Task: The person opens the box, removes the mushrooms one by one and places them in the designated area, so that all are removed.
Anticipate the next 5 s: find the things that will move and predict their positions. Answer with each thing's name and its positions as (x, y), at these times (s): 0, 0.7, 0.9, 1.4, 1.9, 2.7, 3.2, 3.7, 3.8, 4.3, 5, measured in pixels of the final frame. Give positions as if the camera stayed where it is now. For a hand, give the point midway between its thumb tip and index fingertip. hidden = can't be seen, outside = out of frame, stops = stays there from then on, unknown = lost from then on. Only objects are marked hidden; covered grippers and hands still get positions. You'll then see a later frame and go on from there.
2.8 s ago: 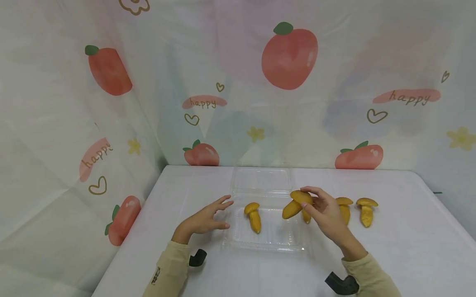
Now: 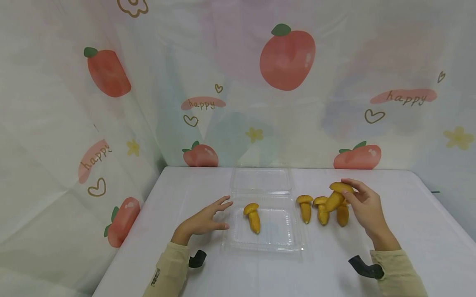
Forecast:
yellow-brown mushroom: (338, 196) (346, 196) (348, 196) (356, 197) (369, 201) (390, 206) (391, 213) stops
right hand: (348, 184) (357, 184) (359, 183) (366, 184) (378, 187) (397, 190) (402, 198) (399, 199) (398, 199) (399, 197) (405, 198)

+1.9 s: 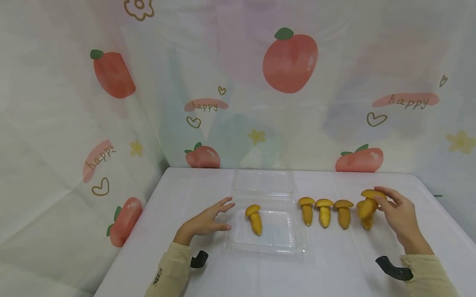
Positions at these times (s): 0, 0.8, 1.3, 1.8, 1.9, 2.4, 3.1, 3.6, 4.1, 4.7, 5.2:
yellow-brown mushroom: (370, 203) (392, 209) (393, 216) stops
right hand: (380, 189) (399, 193) (404, 201) (401, 203) (400, 202) (401, 200) (407, 201) (396, 194) (373, 189) (344, 189) (327, 191)

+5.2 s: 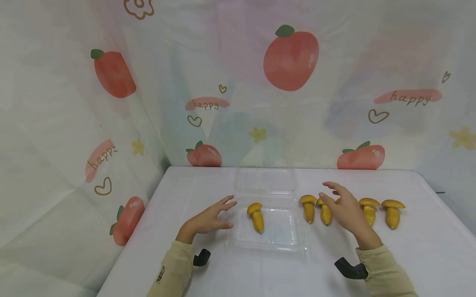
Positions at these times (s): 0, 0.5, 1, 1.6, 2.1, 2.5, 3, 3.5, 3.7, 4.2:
yellow mushroom: (257, 217) (257, 217) (257, 217) (257, 217) (257, 217) (257, 217) (256, 215) (258, 214) (261, 209) (265, 204)
right hand: (328, 189) (313, 191) (295, 192) (274, 203) (267, 207) (264, 212) (259, 219) (263, 217) (265, 214) (270, 208)

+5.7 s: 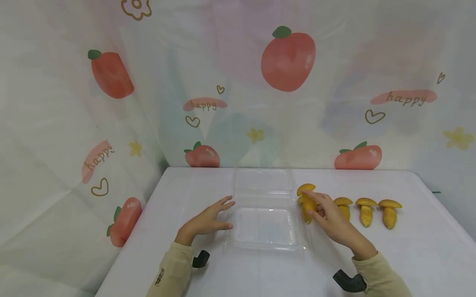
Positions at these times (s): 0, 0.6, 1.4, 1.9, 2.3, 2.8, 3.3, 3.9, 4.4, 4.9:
yellow mushroom: (308, 198) (325, 194) (357, 190) (371, 191) (381, 192) (400, 195) (419, 206) (415, 215) stops
right hand: (313, 201) (331, 197) (360, 193) (374, 192) (385, 192) (406, 195) (423, 203) (420, 214) (424, 211) (427, 209)

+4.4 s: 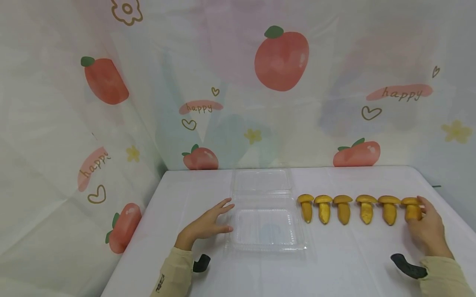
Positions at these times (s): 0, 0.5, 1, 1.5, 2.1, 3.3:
right hand: (424, 207) (427, 204) (422, 199) (411, 194) (399, 191) (363, 189)

